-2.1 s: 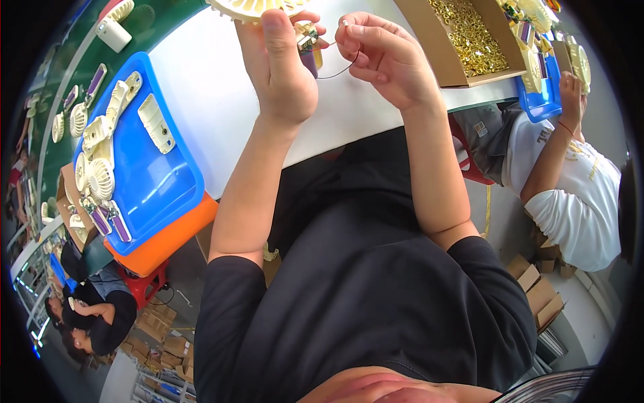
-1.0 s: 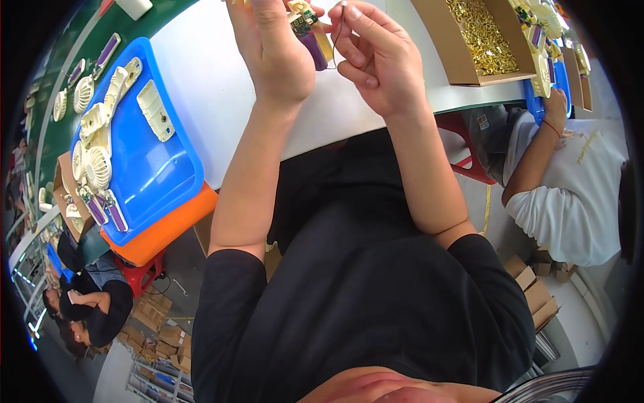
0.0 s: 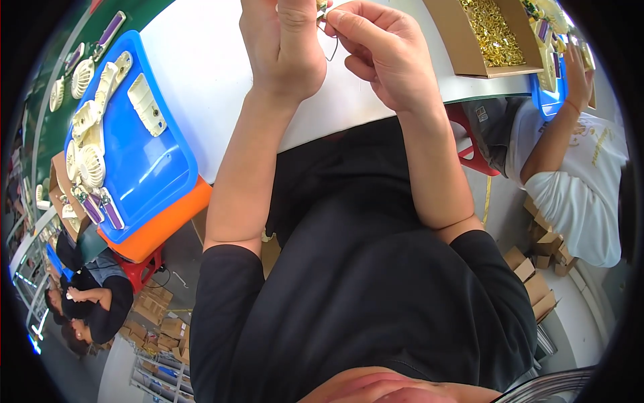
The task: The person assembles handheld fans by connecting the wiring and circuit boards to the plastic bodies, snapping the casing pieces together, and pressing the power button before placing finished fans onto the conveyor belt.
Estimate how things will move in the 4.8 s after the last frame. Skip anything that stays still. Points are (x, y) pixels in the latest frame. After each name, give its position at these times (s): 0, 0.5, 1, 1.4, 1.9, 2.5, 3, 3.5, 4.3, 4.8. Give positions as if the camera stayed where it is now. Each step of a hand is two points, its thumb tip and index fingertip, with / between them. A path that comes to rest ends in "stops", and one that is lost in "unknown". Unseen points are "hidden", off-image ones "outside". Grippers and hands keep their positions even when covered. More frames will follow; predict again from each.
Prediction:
cream handheld fan with exposed battery and wiring: (321, 8) (315, 14) (300, 9) (294, 7) (309, 10) (321, 11) (320, 6) (305, 2) (308, 0) outside
right hand: (331, 10)/(328, 28) (328, 12)/(322, 29) (333, 6)/(324, 14) (327, 10)/(322, 14) (328, 20)/(331, 24) (334, 18)/(345, 29) (331, 16)/(338, 28) (328, 25)/(317, 32) (326, 21)/(313, 33) (323, 24)/(310, 37)

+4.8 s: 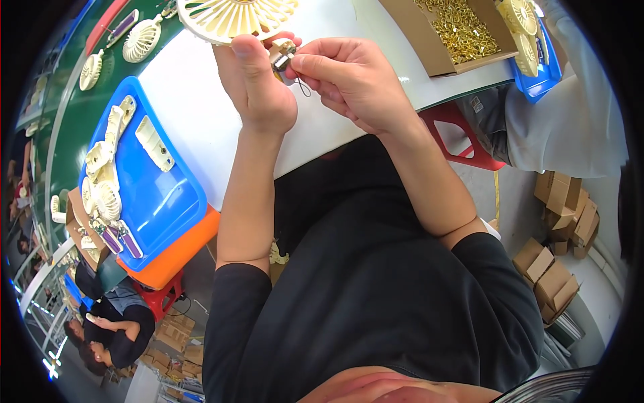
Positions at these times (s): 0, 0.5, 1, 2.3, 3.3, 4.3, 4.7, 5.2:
cream handheld fan with exposed battery and wiring: (268, 34) (251, 36) (304, 49) (341, 90) (339, 95) (341, 104) (333, 102) (330, 95)
left hand: (222, 46)/(265, 17) (204, 35)/(259, 17) (263, 30)/(322, 35) (320, 114)/(347, 121) (327, 118)/(346, 124) (337, 131)/(332, 121) (330, 126)/(334, 126) (323, 120)/(337, 123)
right hand: (295, 56)/(286, 70) (307, 48)/(301, 63) outside (342, 8)/outside (306, 44)/(328, 16) (299, 48)/(328, 22) (291, 44)/(317, 27) (291, 29)/(315, 25)

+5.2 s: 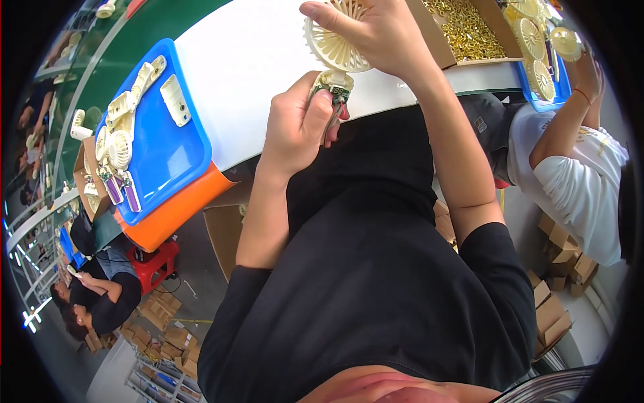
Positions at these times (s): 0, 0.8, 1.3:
right hand: (309, 8)/(332, 11) (304, 13)/(328, 14) (309, 3)/outside

